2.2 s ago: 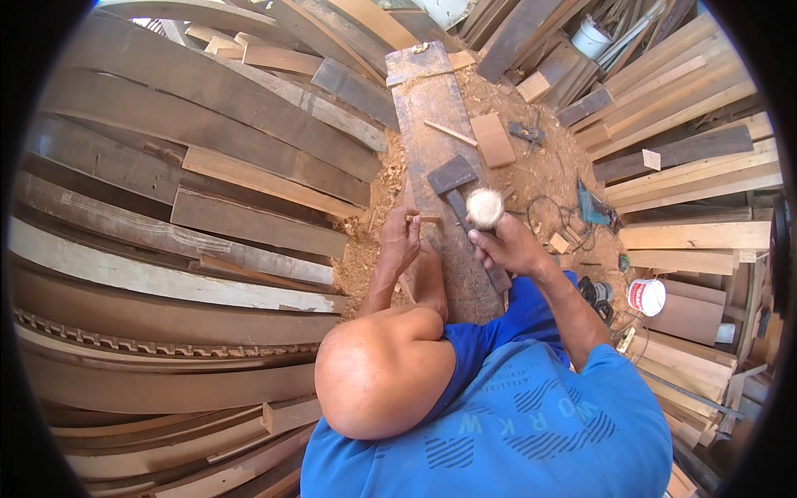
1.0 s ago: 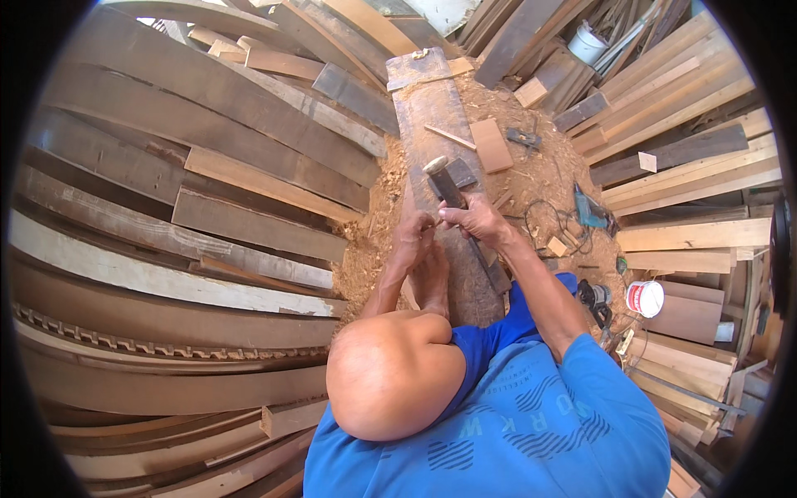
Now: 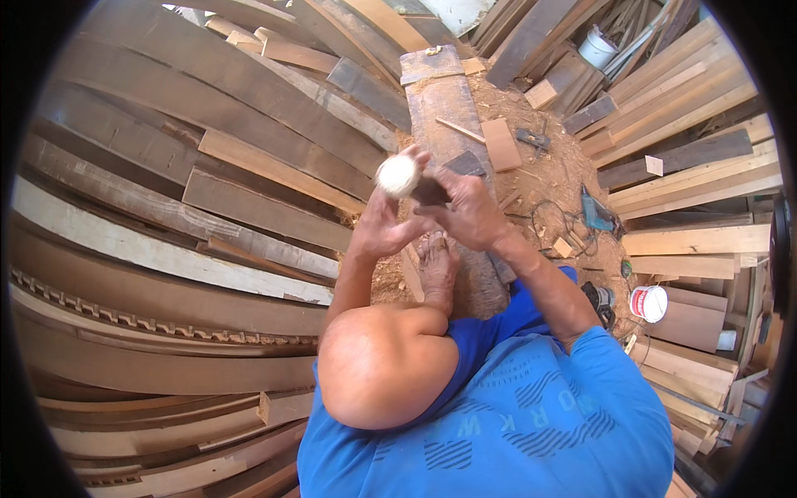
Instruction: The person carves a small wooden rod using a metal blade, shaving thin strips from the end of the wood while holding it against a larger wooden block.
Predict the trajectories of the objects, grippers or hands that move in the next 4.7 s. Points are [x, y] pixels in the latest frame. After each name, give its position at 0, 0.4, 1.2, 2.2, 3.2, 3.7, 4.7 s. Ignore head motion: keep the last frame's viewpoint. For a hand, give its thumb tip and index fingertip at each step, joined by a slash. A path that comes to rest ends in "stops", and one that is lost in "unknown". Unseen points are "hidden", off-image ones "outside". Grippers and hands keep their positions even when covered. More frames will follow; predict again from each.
chisel with dark wooden handle: [426, 192] [381, 207] [398, 215] hidden [405, 250] [472, 277] [459, 271]
left hand: [430, 213]/[417, 162] [409, 185]/[396, 183] [425, 197]/[415, 197] [444, 236]/[436, 226] [436, 233]/[428, 225] [455, 274]/[466, 245] [408, 200]/[416, 208]
right hand: [422, 208]/[421, 171] [470, 207]/[472, 194] [469, 174]/[467, 161] [318, 236]/[287, 169] [401, 211]/[399, 172] [444, 262]/[439, 265] [460, 277]/[444, 244]

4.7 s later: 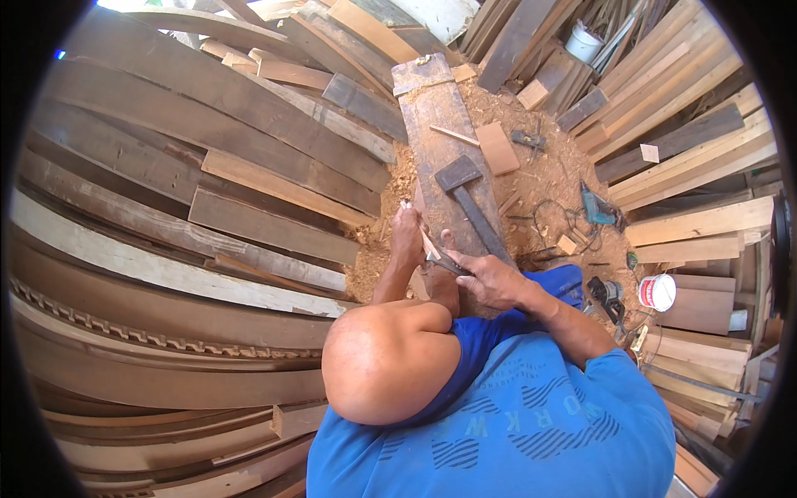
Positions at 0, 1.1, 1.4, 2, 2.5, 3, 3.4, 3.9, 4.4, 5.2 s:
chisel with dark wooden handle: [463, 271] [480, 236] [486, 254] [496, 268] [536, 267] [521, 234] [496, 217] [489, 180] [474, 175] [470, 191]
small wooden rod: [426, 239] [450, 205] [467, 215] [478, 228] [459, 218] [435, 234] [436, 232] [452, 234] stops
left hand: [410, 206]/[419, 214] [455, 225]/[463, 228] [466, 240]/[468, 254] [466, 243]/[472, 259] [447, 228]/[461, 237] [436, 225]/[436, 227] [436, 228]/[431, 218] [442, 225]/[442, 214] [445, 231]/[444, 221] [445, 227]/[447, 220]
right hand: [464, 278]/[447, 246] [463, 240]/[465, 236] [471, 248]/[471, 251] [472, 261]/[470, 262] [520, 245]/[519, 243] [531, 217]/[513, 202] [493, 232]/[503, 207] [468, 187]/[469, 172] [445, 176]/[458, 176] [442, 187]/[453, 188]

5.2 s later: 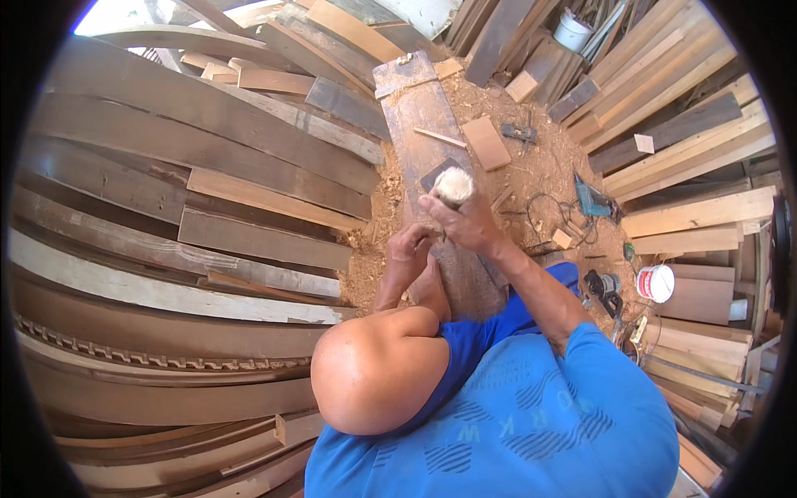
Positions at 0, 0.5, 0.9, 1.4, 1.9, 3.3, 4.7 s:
chisel with dark wooden handle: [452, 195] [449, 197] [450, 211] [471, 206] [492, 196] [646, 327] [506, 228]
small wooden rod: [436, 235] [432, 227] [428, 219] [423, 209] [426, 202] [345, 178] [449, 215]
left hand: [431, 228]/[432, 221] [433, 227]/[434, 220] [429, 226]/[430, 216] [398, 205]/[397, 197] [390, 203]/[389, 194] [320, 200]/[318, 169] [439, 209]/[458, 221]
right hand: [422, 193]/[434, 193] [421, 199]/[430, 198] [432, 212]/[438, 206] [456, 220]/[457, 209] [472, 211]/[473, 199] [654, 354]/[655, 318] [505, 215]/[491, 211]

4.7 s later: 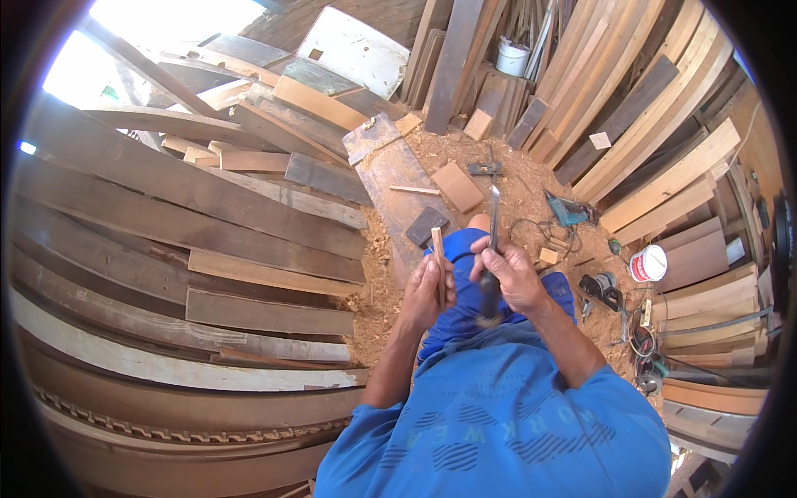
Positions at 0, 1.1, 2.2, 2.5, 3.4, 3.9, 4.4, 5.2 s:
chisel with dark wooden handle: [491, 259] [454, 325] [457, 320] [540, 289] [497, 285] [482, 312] [466, 305] [468, 307]
small wooden rod: [440, 261] [430, 264] [432, 250] [442, 318] [436, 256] [442, 238] [448, 220] [450, 221]
left hand: [430, 259]/[448, 265] [423, 279]/[438, 274] [421, 261]/[444, 269] [446, 325]/[452, 332] [427, 262]/[445, 265] [442, 278]/[456, 289] [434, 232]/[452, 238] [436, 237]/[453, 235]
right hand: [487, 247]/[474, 248] [445, 303]/[440, 318] [453, 290]/[443, 305] [548, 252]/[536, 259] [498, 242]/[488, 253] [480, 281]/[471, 300] [457, 267]/[449, 280] [459, 271]/[450, 284]

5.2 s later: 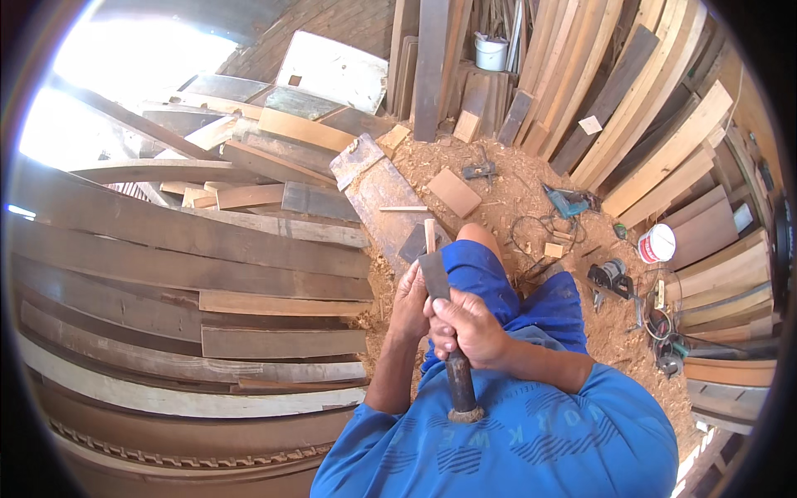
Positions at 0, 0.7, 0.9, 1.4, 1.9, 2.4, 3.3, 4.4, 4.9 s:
chisel with dark wooden handle: [450, 334] [451, 336] [463, 339] [451, 342] [466, 343] [491, 313] [476, 319] [449, 338] [453, 338]
small wooden rod: [431, 245] [429, 246] [429, 249] [430, 257] [442, 265] [428, 279] [418, 259] [432, 251] [429, 256]
left hand: [419, 264]/[436, 259] [422, 261]/[433, 265] [438, 288]/[450, 301] [420, 275]/[436, 276] [433, 284]/[454, 282] [424, 289]/[440, 296] [418, 271]/[438, 270] [416, 268]/[433, 280] [419, 272]/[436, 272]
right hand: [437, 300]/[431, 313] [442, 301]/[436, 314] [456, 312]/[449, 325] [439, 316]/[434, 332] [457, 320]/[449, 335] [489, 275]/[480, 289] [469, 284]/[461, 298] [436, 310]/[429, 326] [438, 311]/[433, 327]

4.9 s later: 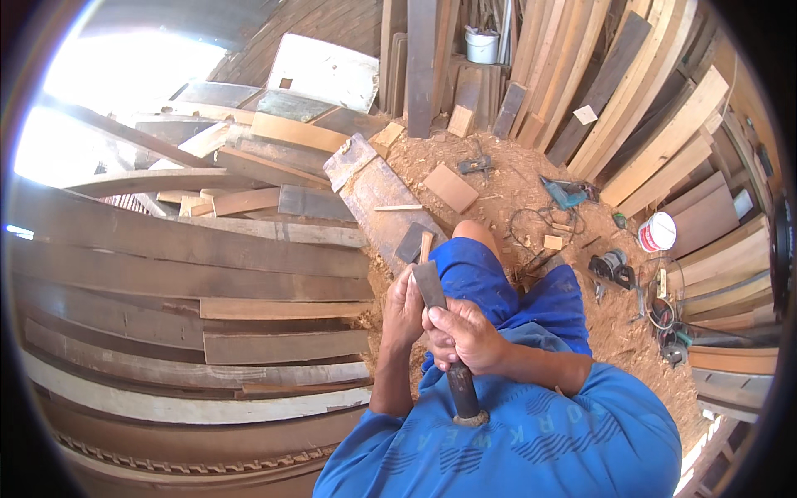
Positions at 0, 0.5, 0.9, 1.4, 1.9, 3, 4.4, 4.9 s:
chisel with dark wooden handle: [448, 339] [522, 299] [458, 309] [449, 345] [491, 315] [453, 329] [466, 340] [465, 321]
small wooden rod: [423, 255] [440, 309] [421, 236] [431, 257] [433, 294] [427, 236] [447, 276] [434, 253]
left hand: [414, 272]/[431, 271] [428, 318]/[447, 326] [416, 254]/[434, 256] [419, 281]/[440, 279] [430, 308]/[444, 321] [416, 253]/[437, 256] [438, 296]/[446, 309] [426, 267]/[444, 274]
right hand: [433, 312]/[429, 327] [528, 256]/[514, 270] [453, 266]/[441, 275] [438, 314]/[432, 327] [490, 274]/[481, 285] [441, 291]/[435, 304] [457, 309]/[449, 320] [457, 277]/[449, 290]

